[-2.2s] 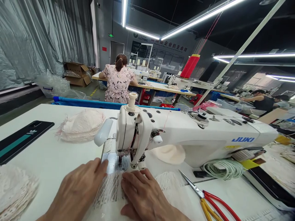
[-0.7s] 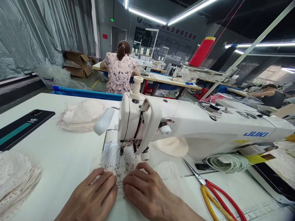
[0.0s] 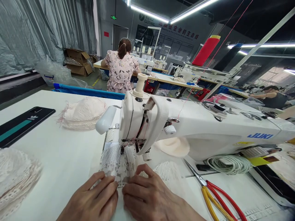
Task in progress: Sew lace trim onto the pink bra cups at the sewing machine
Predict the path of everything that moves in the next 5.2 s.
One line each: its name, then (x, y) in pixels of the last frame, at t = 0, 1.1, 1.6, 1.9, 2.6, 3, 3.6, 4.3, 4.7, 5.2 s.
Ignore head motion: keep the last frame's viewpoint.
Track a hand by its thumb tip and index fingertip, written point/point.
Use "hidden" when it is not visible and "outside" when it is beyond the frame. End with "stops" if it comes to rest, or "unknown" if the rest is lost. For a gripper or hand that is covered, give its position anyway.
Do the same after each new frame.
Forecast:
pale pink lace bra cup piece with sheer mesh: (118, 167) (119, 148) (118, 149) (117, 149) (116, 150) (109, 179) (100, 214) outside hidden hidden
left hand: (110, 193)/(120, 194) (119, 162)/(124, 162) (120, 169)/(122, 170) (120, 168)/(122, 166) (114, 172)/(117, 163) (108, 172)/(112, 163) (111, 215)/(110, 197) outside unknown
right hand: (127, 195)/(129, 202) (121, 190)/(125, 158) (124, 194)/(129, 173) (124, 191)/(128, 169) (131, 172)/(131, 165) (116, 186)/(121, 161) outside/(122, 209) outside/(124, 213) unknown

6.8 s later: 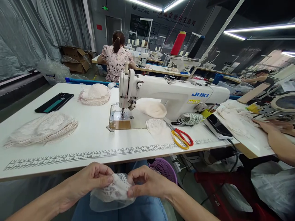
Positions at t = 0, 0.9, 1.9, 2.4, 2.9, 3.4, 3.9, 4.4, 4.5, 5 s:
pale pink lace bra cup piece with sheer mesh: (115, 190) (111, 177) (117, 124) (119, 123) (118, 116) (117, 112) stops
left hand: (118, 183)/(117, 186) (119, 165)/(113, 168) (119, 116)/(118, 116) (118, 119)/(122, 121) (123, 121)/(126, 120) (120, 120)/(121, 124) (124, 122)/(124, 124) (121, 119)/(124, 122) stops
right hand: (127, 200)/(130, 192) (117, 167)/(123, 169) (128, 122)/(124, 123) (126, 125)/(124, 122) (124, 124)/(125, 120) (125, 123)/(125, 120) (126, 123)/(125, 120) (124, 124)/(126, 121) (125, 124)/(125, 121) (124, 124)/(125, 119)

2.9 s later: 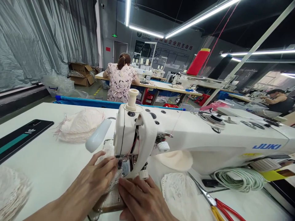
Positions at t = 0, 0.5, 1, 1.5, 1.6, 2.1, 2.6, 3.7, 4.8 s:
pale pink lace bra cup piece with sheer mesh: (109, 172) (108, 162) (108, 163) (108, 163) (107, 163) (107, 163) (107, 163) (108, 164) (102, 186)
left hand: (117, 179)/(123, 177) (111, 180)/(113, 188) (118, 187)/(117, 189) (111, 190)/(118, 186) (111, 189)/(118, 185) (111, 186)/(118, 186) (110, 188)/(117, 188) (109, 189)/(120, 187) outside/(116, 205)
right hand: (116, 215)/(119, 186) (118, 209)/(120, 187) (120, 208)/(119, 187) (116, 216)/(121, 187) (116, 216)/(120, 187) (116, 215)/(119, 183) (121, 204)/(123, 188) (118, 210)/(121, 185) (119, 215)/(119, 189)

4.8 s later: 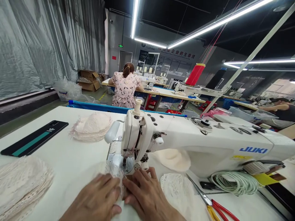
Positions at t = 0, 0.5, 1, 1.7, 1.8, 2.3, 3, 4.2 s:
pale pink lace bra cup piece with sheer mesh: (112, 176) (117, 173) (117, 173) (116, 174) (116, 173) (116, 174) (116, 166) (113, 158)
left hand: (118, 201)/(122, 193) (123, 179)/(123, 174) (126, 199)/(127, 188) (124, 191)/(118, 199) (127, 199)/(121, 193) (123, 191)/(123, 187) (122, 190)/(126, 182) (125, 180)/(125, 169)
right hand: (125, 199)/(124, 181) (128, 183)/(128, 170) (128, 194)/(130, 186) (128, 189)/(127, 190) (129, 189)/(127, 193) (125, 193)/(124, 190) (125, 200)/(126, 175) (128, 193)/(126, 178)

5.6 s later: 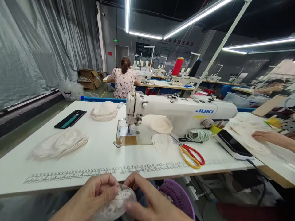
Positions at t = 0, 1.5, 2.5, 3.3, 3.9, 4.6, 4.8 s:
pale pink lace bra cup piece with sheer mesh: (118, 203) outside outside outside outside outside outside
left hand: (122, 184)/(119, 194) outside (128, 210)/outside (133, 220)/outside outside outside outside
right hand: (130, 204)/(125, 193) outside outside outside/(136, 220) (133, 216)/outside (161, 218)/outside (146, 220)/outside

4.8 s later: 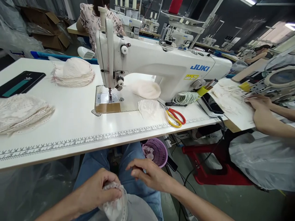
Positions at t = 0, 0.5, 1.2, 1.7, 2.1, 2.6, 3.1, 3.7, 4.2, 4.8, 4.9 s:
pale pink lace bra cup piece with sheer mesh: (115, 202) (113, 205) (111, 197) (117, 191) (114, 192) (115, 192) (115, 192) (117, 196) (119, 206) (120, 201) (120, 202)
left hand: (122, 192)/(118, 197) (118, 194)/(116, 195) (118, 187)/(114, 195) (123, 179)/(117, 189) (121, 178)/(116, 188) (122, 180)/(118, 189) (120, 180)/(119, 189) (124, 184)/(122, 195) (123, 194)/(120, 205) (120, 192)/(125, 201) (120, 191)/(125, 201)
right hand: (130, 172)/(126, 172) (120, 185)/(126, 190) (161, 166)/(155, 168) (127, 181)/(130, 184) (130, 170)/(135, 177) (128, 178)/(132, 183) (130, 189)/(129, 187) (135, 184)/(137, 186) (139, 188)/(139, 190) (130, 205)/(127, 198) (129, 202)/(131, 201)

